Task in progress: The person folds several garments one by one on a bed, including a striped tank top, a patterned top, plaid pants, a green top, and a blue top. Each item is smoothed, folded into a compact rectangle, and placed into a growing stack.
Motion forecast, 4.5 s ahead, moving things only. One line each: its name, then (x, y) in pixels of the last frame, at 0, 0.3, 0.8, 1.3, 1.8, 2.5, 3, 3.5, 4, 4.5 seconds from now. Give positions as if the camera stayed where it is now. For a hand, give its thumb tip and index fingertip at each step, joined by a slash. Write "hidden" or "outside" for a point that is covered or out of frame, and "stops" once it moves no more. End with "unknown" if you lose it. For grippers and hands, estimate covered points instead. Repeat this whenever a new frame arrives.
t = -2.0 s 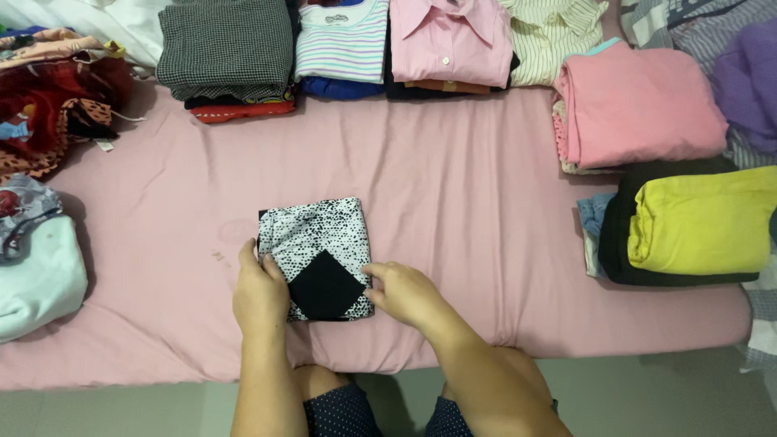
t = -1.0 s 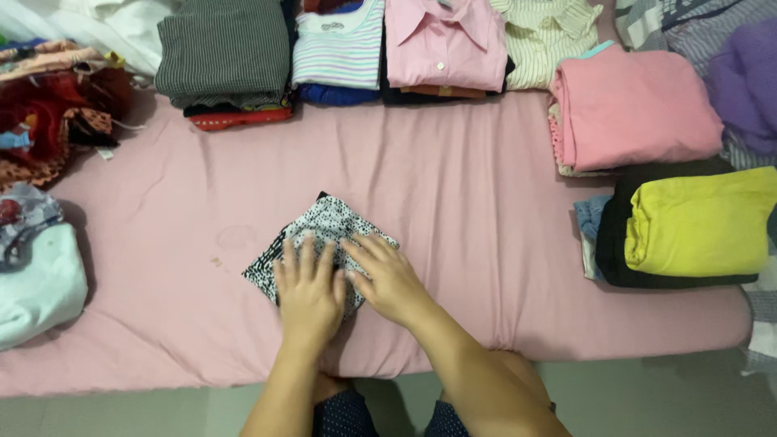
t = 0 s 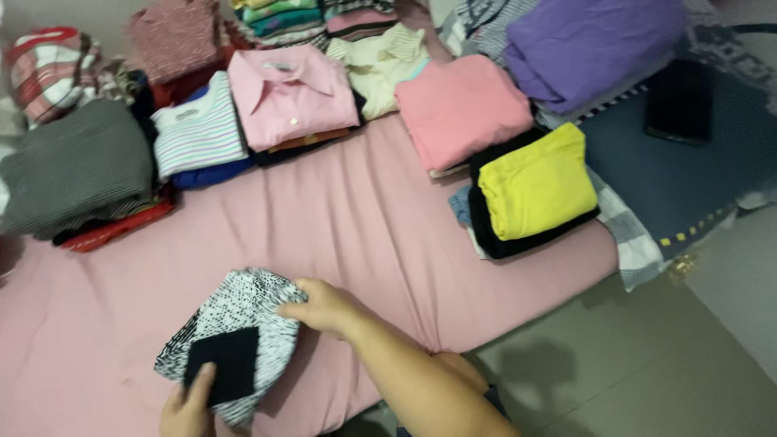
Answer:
black-and-white speckled top with black pocket: (233, 342) (242, 325) (229, 326) (276, 301) (139, 304) (32, 167) (59, 151) stops
left hand: (207, 367)/(211, 366) (197, 355)/(210, 329) (209, 351)/(199, 320) (243, 337)/(255, 319) (139, 311)/(159, 286) (74, 208)/(71, 213) outside outside outside outside
right hand: (285, 312)/(288, 298) (303, 282)/(289, 260) (300, 293)/(271, 299) (300, 305)/(283, 294) (303, 316)/(297, 301) (329, 320)/(321, 305) (345, 320)/(342, 307) (342, 330)/(334, 317) (336, 332)/(329, 320) (324, 334)/(317, 322)

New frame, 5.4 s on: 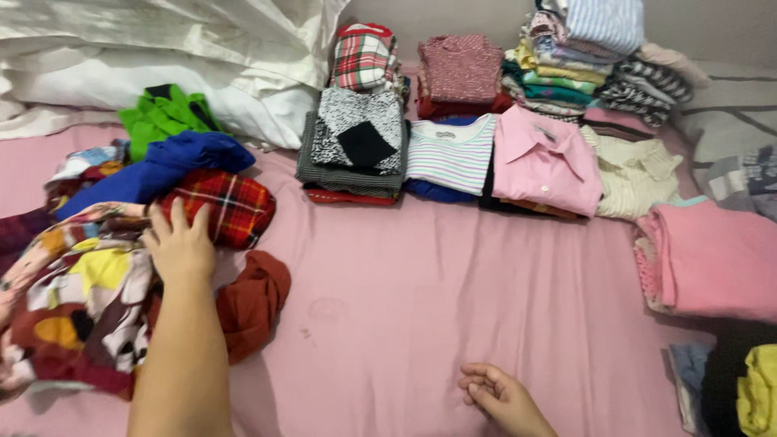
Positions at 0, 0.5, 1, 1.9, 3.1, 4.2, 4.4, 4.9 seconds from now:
red plaid pants: (225, 206) (268, 203) (540, 390) outside (506, 393) (485, 361) (525, 278) (441, 356)
left hand: (200, 230)/(199, 212) (197, 153)/(192, 153) (484, 280)/(477, 272) (370, 318)/(384, 284) (303, 368)/(317, 365) (305, 289)/(295, 293) (305, 221)/(295, 215) (282, 409)/(292, 402)
right hand: (475, 390)/(465, 372) (476, 391)/(468, 372) (517, 410)/(515, 348) (722, 419)/(706, 396) outside (707, 372)/(714, 348) outside outside

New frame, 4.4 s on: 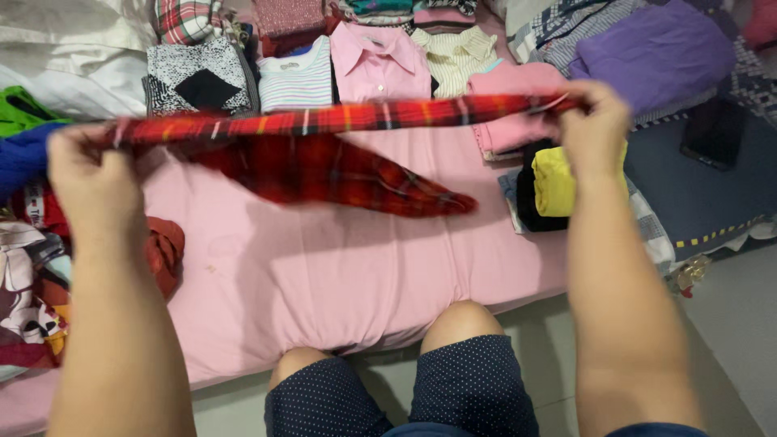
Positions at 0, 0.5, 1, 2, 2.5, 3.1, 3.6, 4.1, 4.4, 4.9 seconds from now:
red plaid pants: (334, 146) (325, 251) (329, 268) (328, 248) (332, 247) (339, 246) (337, 247) (335, 248) (327, 254) (323, 253)
left hand: (124, 138)/(109, 132) (197, 339)/(204, 330) (221, 258)/(197, 259) (224, 235)/(187, 232) (277, 262)/(260, 251) (265, 272)/(251, 261) unknown
right hand: (565, 111)/(559, 93) (504, 266)/(484, 260) (446, 208)/(454, 193) (449, 187)/(458, 169) (478, 248)/(485, 230) (487, 230)/(493, 219) (463, 197)/(468, 182) (452, 184)/(458, 177) (454, 170)/(456, 169) (452, 169)/(454, 170)

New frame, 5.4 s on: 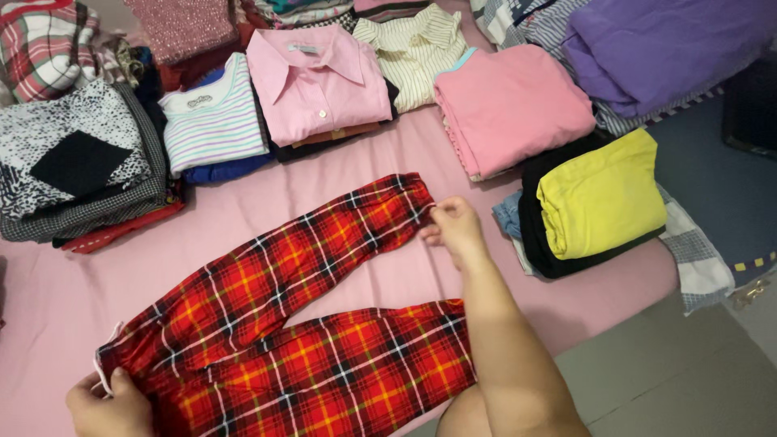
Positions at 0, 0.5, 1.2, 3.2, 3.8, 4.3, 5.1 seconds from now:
red plaid pants: (285, 325) (293, 329) (301, 329) (270, 312) (277, 321) (268, 299) (279, 322)
left hand: (123, 377)/(107, 387) (130, 356)/(93, 366) (152, 353)/(120, 353) (151, 428)/(135, 426) outside (65, 379)/(58, 371) (114, 397)/(79, 403)
right hand: (434, 209)/(437, 207) (430, 209)/(431, 201) (437, 228)/(443, 199) (477, 338)/(492, 323) (515, 306)/(501, 290) (411, 187)/(405, 178) (445, 252)/(451, 234)

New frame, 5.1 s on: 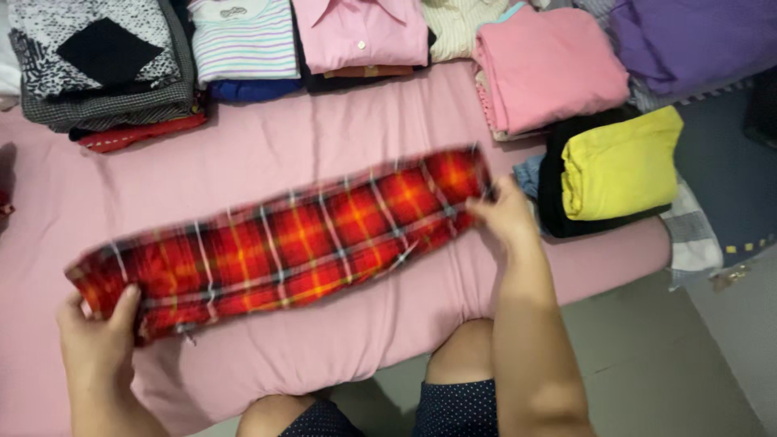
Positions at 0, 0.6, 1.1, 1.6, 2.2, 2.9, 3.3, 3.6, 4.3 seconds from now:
red plaid pants: (291, 249) (285, 278) (316, 264) (315, 267) (326, 267) (324, 273) (311, 272) (302, 274) (314, 273)
left hand: (137, 289)/(101, 290) (376, 232)/(369, 214) (457, 182)/(453, 179) (460, 195)/(450, 180) (437, 190)/(437, 178) (416, 210)/(445, 193) (422, 209)/(439, 200) (434, 182)/(444, 172) (246, 254)/(230, 254)
right hand: (467, 204)/(475, 188) (472, 228)/(473, 206) (467, 238)/(470, 222) (470, 257)/(473, 244) (478, 237)/(480, 210) (480, 251)/(471, 246) (478, 255)/(467, 253) (470, 250)/(475, 243) (471, 217)/(483, 204)

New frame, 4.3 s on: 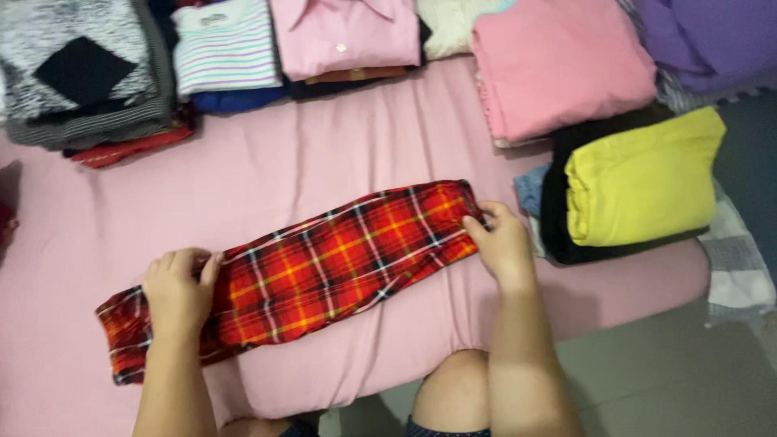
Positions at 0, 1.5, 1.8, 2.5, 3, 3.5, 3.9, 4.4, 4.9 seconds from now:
red plaid pants: (297, 277) (291, 286) (281, 288) (287, 282) (285, 280) (285, 276) (305, 273) (291, 278) (289, 277)
left hand: (229, 256)/(214, 256) (140, 306)/(97, 309) (163, 292)/(129, 288) (202, 260)/(193, 262) (296, 332)/(284, 322) (283, 288)/(257, 253) (181, 290)/(130, 283) (137, 325)/(131, 327) (133, 289)/(103, 273)
right hand: (468, 219)/(483, 204) (305, 361)/(314, 353) (322, 298)/(323, 292) (361, 211)/(358, 199) (330, 308)/(328, 303) (323, 271)/(319, 238) (429, 205)/(444, 173) (446, 207)/(455, 194) (432, 213)/(432, 198)

